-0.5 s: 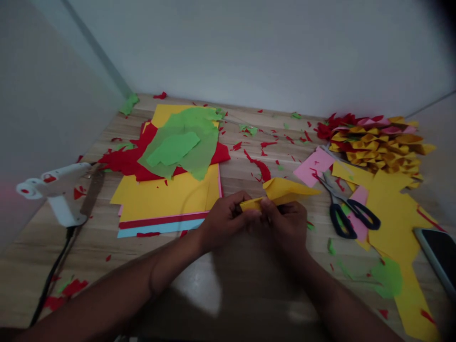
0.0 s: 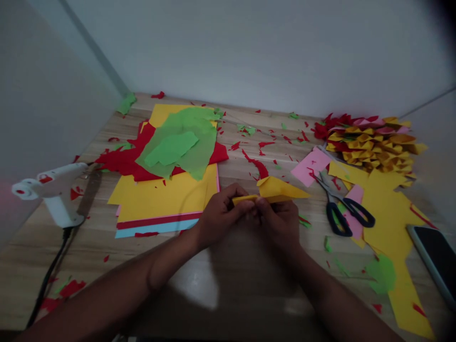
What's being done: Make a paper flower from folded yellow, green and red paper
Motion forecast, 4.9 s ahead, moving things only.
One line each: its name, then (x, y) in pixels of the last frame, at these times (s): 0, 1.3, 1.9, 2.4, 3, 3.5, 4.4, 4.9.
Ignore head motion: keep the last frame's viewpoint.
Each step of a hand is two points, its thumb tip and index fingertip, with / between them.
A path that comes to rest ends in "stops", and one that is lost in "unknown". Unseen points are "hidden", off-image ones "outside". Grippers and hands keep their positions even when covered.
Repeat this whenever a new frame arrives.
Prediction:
folded yellow paper piece: (271, 191) (256, 196) (259, 203) (252, 185) (250, 190) (261, 213) (258, 213) (264, 222)
left hand: (257, 203)/(247, 208) (242, 202)/(248, 199) (242, 210)/(250, 206) (235, 199)/(240, 193) (233, 194)/(242, 188) (244, 216)/(249, 208) (251, 201)/(248, 208) (253, 206)/(246, 221)
right hand: (255, 197)/(257, 218) (273, 191)/(259, 186) (266, 199)/(257, 189) (276, 182)/(275, 190) (260, 206)/(259, 210) (264, 236)/(256, 231) (262, 207)/(254, 209) (260, 215)/(251, 216)

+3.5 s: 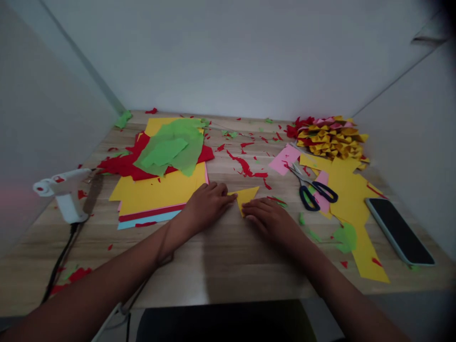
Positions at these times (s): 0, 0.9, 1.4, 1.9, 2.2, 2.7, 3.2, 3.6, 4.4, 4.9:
folded yellow paper piece: (244, 199) (239, 195) (243, 200) (239, 198) (241, 202) (242, 201) (240, 200) (242, 196) (243, 207) (238, 206)
left hand: (231, 203)/(235, 197) (232, 185)/(232, 193) (234, 189)/(229, 202) (234, 187)/(229, 201) (236, 192)/(230, 204) (237, 191)/(231, 204) (237, 189)/(236, 201) (237, 187)/(236, 196) (234, 205)/(233, 205) (233, 207)/(233, 203)
right hand: (247, 216)/(241, 214) (242, 190)/(235, 191) (241, 195)/(232, 195) (244, 185)/(237, 185) (234, 192)/(238, 197) (234, 188)/(243, 200) (242, 182)/(252, 199) (241, 184)/(253, 197) (241, 201)/(242, 202) (242, 202)/(242, 202)

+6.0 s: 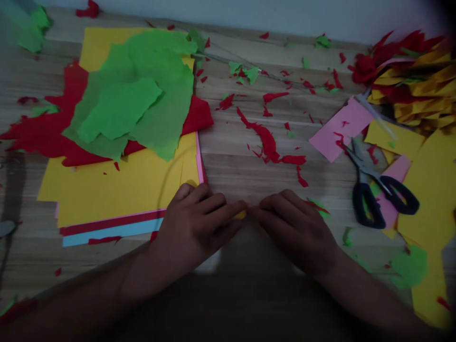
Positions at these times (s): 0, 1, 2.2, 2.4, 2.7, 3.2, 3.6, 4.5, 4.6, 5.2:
left hand: (239, 219)/(246, 205) (238, 216)/(247, 195) (230, 219)/(249, 200) (228, 225)/(255, 211) (233, 232)/(258, 219) (240, 252)/(256, 216) (246, 261)/(264, 224) (244, 260)/(255, 218) (243, 259)/(255, 219) (242, 256)/(253, 219)
right hand: (259, 217)/(249, 214) (260, 219)/(250, 214) (254, 231)/(252, 217) (265, 244)/(258, 231) (261, 207)/(245, 199) (264, 215)/(249, 208) (285, 232)/(259, 223) (256, 204)/(240, 193) (258, 206)/(244, 195) (276, 237)/(256, 228)

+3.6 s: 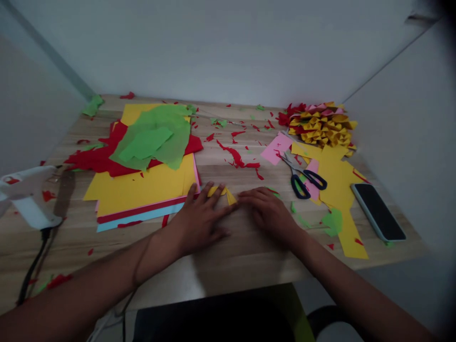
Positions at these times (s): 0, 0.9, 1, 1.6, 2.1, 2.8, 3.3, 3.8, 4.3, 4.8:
left hand: (230, 232)/(239, 203) (230, 232)/(234, 202) (229, 231)/(234, 203) (228, 230)/(233, 203) (228, 231)/(233, 205) (229, 231)/(233, 201) (224, 192)/(226, 189) (217, 183)/(217, 189) (222, 192)/(221, 190) (221, 184)/(218, 189)
right hand: (252, 206)/(235, 201) (232, 190)/(222, 185) (234, 191)/(224, 185) (248, 210)/(234, 205) (236, 204)/(229, 195) (242, 208)/(229, 201) (238, 191)/(238, 190) (225, 183)/(227, 187) (224, 188)/(229, 176) (222, 191)/(227, 193)

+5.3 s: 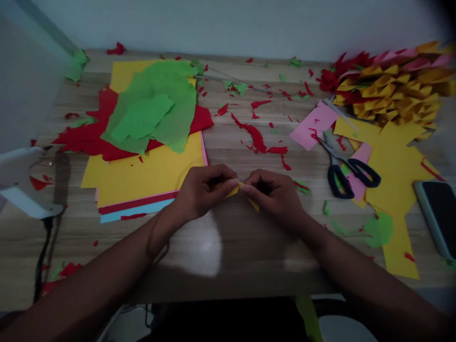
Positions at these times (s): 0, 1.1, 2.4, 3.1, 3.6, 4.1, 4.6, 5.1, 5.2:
left hand: (238, 181)/(234, 186) (235, 183)/(237, 184) (238, 178)/(235, 188) (246, 186)/(235, 187) (236, 170)/(226, 176) (245, 176)/(232, 179) (238, 172)/(228, 175) (238, 173)/(227, 176) (245, 179)/(233, 181)
right hand: (237, 187)/(246, 193) (236, 190)/(246, 195) (239, 188)/(262, 206) (243, 187)/(245, 194) (248, 178)/(252, 185) (242, 177)/(244, 182) (245, 179)/(249, 185) (251, 172)/(252, 179) (243, 177)/(245, 182)

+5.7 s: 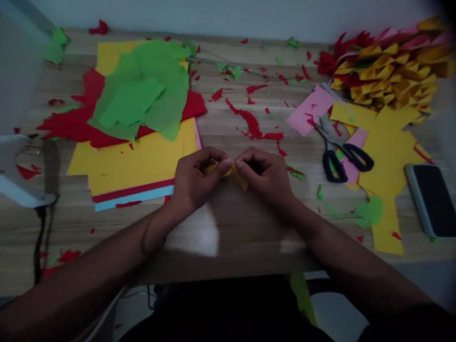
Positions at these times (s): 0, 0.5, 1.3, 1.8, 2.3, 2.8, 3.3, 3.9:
folded yellow paper piece: (237, 175) (238, 178) (231, 174) (230, 175) (225, 171) (226, 172) (232, 176) (238, 159)
left hand: (233, 161)/(225, 165) (237, 164)/(228, 168) (230, 157)/(222, 163) (226, 157)/(219, 161) (220, 155)/(214, 161) (223, 156)/(216, 162) (232, 166)/(228, 173) (230, 168)/(228, 149)
right hand: (236, 164)/(239, 170) (235, 165)/(237, 172) (234, 166)/(236, 173) (233, 164)/(235, 169) (234, 169)/(237, 176) (231, 168)/(233, 171) (236, 165)/(243, 169) (238, 166)/(240, 153)

